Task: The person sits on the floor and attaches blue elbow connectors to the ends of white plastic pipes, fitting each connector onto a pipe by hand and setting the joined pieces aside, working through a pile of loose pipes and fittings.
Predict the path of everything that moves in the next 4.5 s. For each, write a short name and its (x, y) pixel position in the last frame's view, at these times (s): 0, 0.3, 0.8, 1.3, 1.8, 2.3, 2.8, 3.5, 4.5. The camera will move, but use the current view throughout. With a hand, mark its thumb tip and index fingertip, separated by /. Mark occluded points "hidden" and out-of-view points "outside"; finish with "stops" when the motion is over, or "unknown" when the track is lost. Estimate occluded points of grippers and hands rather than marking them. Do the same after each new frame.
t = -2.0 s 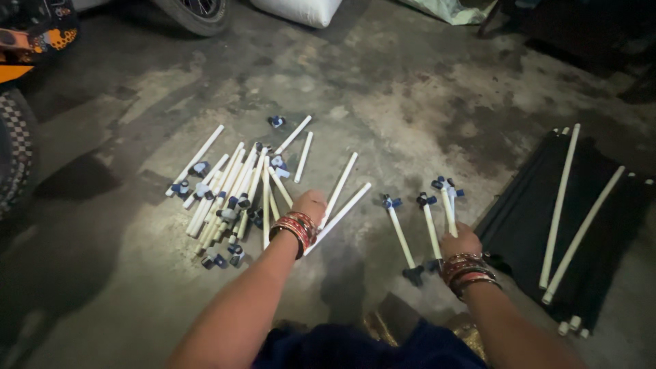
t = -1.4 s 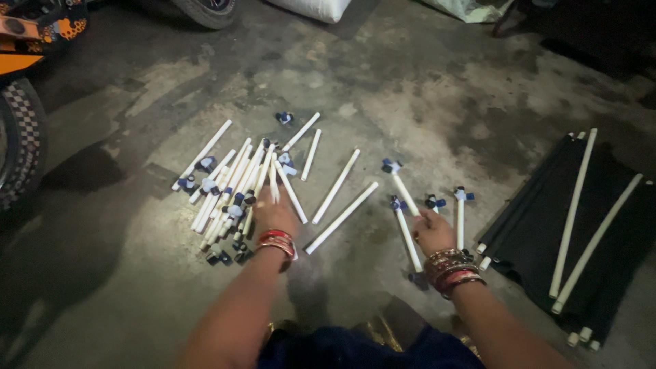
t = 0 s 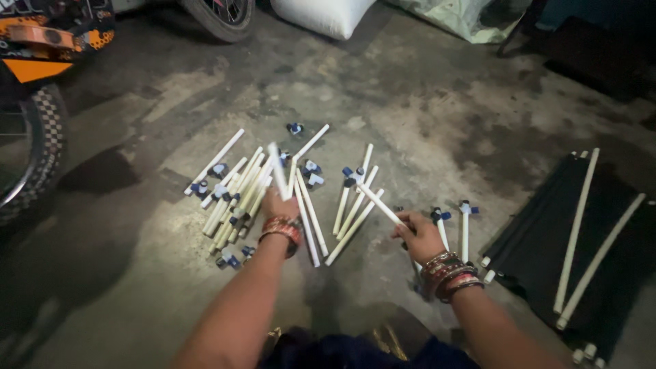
white pipe with blue connectors: (381, 206) (390, 200) (454, 178) (451, 200) (450, 207) (445, 207) (442, 210) (454, 208) (453, 226)
plain white pipe: (279, 172) (324, 124) (380, 106) (383, 117) (393, 120) (382, 133) (374, 146) (373, 160) (364, 187)
left hand: (295, 198)/(283, 190) (348, 157)/(343, 149) (403, 131)/(402, 132) (414, 131)/(411, 135) (420, 150)/(417, 151) (399, 146)/(402, 145) (393, 153)/(392, 155) (382, 167)/(381, 163) (390, 205)/(398, 202)
right hand: (400, 226)/(397, 218) (407, 223)/(402, 214) (442, 169)/(434, 171) (447, 188)/(428, 188) (442, 194)/(426, 196) (439, 195)/(419, 206) (435, 198)/(421, 208) (450, 193)/(433, 202) (434, 217)/(430, 219)

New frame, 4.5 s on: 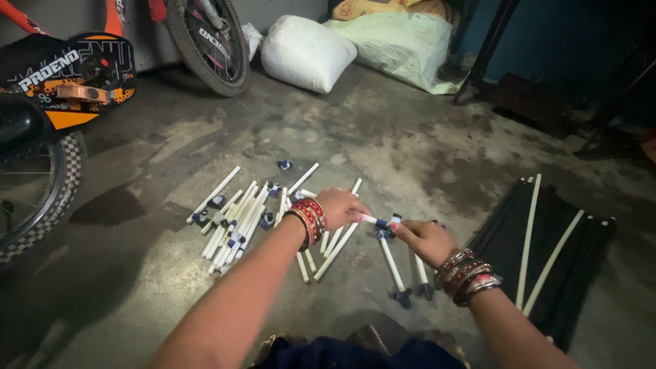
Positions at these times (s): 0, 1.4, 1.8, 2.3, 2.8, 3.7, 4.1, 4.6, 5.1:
white pipe with blue connectors: (412, 234) (397, 227) (398, 231) (404, 229) (402, 228) (407, 234) (403, 228) (398, 233) (389, 230)
plain white pipe: (340, 207) (336, 181) (342, 182) (346, 177) (339, 178) (346, 188) (332, 182) stops
left hand: (361, 220)/(368, 218) (349, 184)/(350, 187) (355, 188)/(358, 189) (359, 184)/(363, 185) (353, 184)/(357, 186) (364, 189)/(360, 196) (349, 181)/(349, 185) (348, 190)/(350, 192) (362, 199)/(362, 200)

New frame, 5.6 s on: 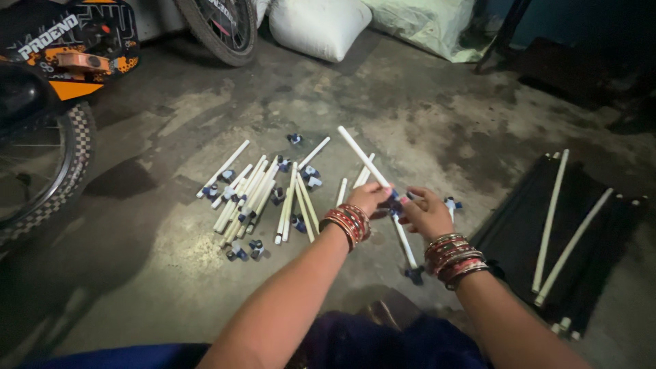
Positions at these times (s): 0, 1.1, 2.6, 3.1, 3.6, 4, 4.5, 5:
white pipe with blue connectors: (412, 212) (404, 240) (405, 258) stops
plain white pipe: (365, 159) (361, 199) (379, 197) stops
white pipe with blue connectors: (405, 244) (405, 244) (410, 222) (411, 222) (396, 208) (387, 203) stops
plain white pipe: (341, 193) (341, 193) (336, 196) (323, 189) (320, 175) (331, 158) stops
left hand: (390, 188)/(395, 186) (279, 231)/(277, 224) (321, 222)/(322, 213) (329, 217)/(325, 212) (341, 188)/(339, 185) (352, 172)/(342, 169) stops
right hand: (404, 202)/(408, 191) (388, 231)/(391, 227) (420, 222)/(422, 220) (411, 243)/(414, 237) (399, 217)/(403, 207) (391, 215)/(395, 212) (392, 215)/(395, 207) (389, 210)/(393, 201)

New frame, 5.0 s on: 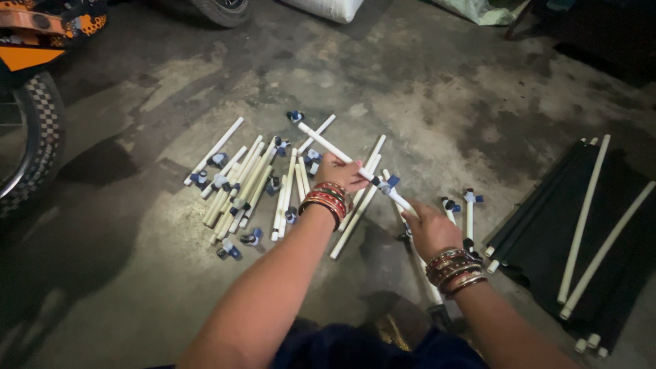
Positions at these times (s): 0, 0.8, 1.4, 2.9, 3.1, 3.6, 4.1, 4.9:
white pipe with blue connectors: (405, 206) (404, 201) (400, 203) (400, 206) (397, 203) (392, 206) (425, 211) (432, 252)
plain white pipe: (334, 151) (333, 147) (331, 152) (339, 151) (338, 149) (336, 150) (392, 151) (409, 184)
left hand: (360, 163)/(348, 159) (362, 160)/(348, 152) (356, 158)/(353, 159) (355, 158)/(358, 153) (351, 163)/(354, 155) (356, 163)/(360, 162) (360, 178)/(353, 176) (310, 196)/(304, 191)
right hand: (405, 213)/(409, 201) (403, 209)/(409, 200) (400, 211)/(403, 202) (405, 212)/(406, 206) (402, 211)/(403, 205) (399, 214)/(393, 215) (425, 219)/(428, 215) (452, 247)/(451, 236)

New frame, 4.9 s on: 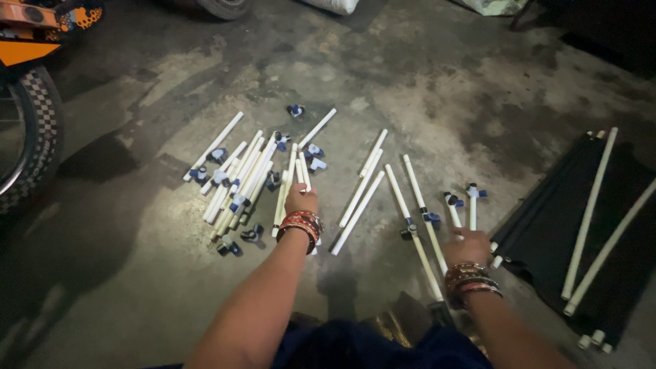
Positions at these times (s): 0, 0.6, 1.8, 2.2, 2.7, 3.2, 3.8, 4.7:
white pipe with blue connectors: (456, 219) (460, 216) (394, 201) (396, 201) (393, 200) (392, 201) (386, 209) (390, 213)
white pipe with black band: (279, 203) (280, 192) (293, 200) (289, 199) (299, 172) (318, 151) (321, 157) (327, 145)
left hand: (312, 192)/(305, 187) (273, 199)/(273, 194) (280, 209)/(276, 214) (294, 209)/(283, 212) (306, 172)/(303, 169) (324, 150)/(317, 146) (330, 154)/(330, 157) (332, 146)/(331, 143)
right hand: (456, 244)/(456, 233) (465, 238)/(461, 228) (406, 219)/(406, 209) (407, 220)/(406, 208) (401, 212)/(404, 206) (402, 215)/(402, 208) (405, 222)/(404, 215) (405, 220)/(392, 224)

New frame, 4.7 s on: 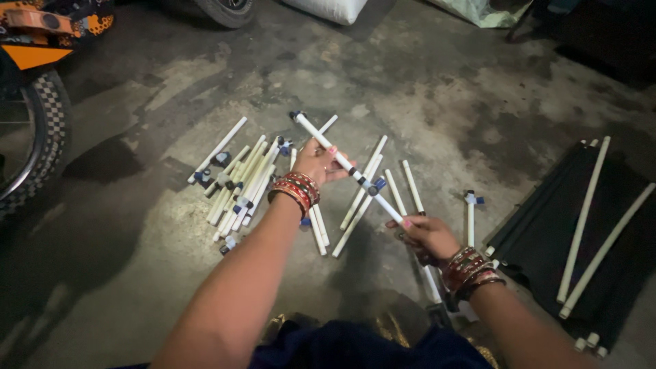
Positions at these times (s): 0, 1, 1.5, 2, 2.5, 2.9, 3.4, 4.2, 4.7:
white pipe with blue connectors: (432, 251) (432, 251) (432, 251) (432, 251) (432, 251) (432, 251) (432, 251) (432, 251) (432, 235)
white pipe with blue connectors: (391, 210) (408, 215) (408, 214) (409, 218) (414, 222) (414, 222) (424, 225) (454, 243) (455, 241)
white pipe with black band: (329, 148) (352, 158) (354, 152) (351, 165) (365, 159) (364, 159) (327, 147) (345, 186) (348, 185)
left hand: (334, 149)/(332, 147) (363, 164)/(359, 160) (367, 160)/(361, 157) (363, 166)/(359, 166) (387, 174)/(378, 171) (386, 174)/(379, 166) (343, 153)/(332, 164) (352, 190)/(350, 195) (355, 190)/(353, 197)
right hand: (404, 223)/(391, 226) (390, 209)/(395, 214) (393, 202)/(399, 225) (391, 208)/(403, 221) (391, 208)/(403, 202) (390, 208)/(398, 204) (403, 211)/(417, 204) (443, 243)/(460, 213) (432, 252)/(436, 243)

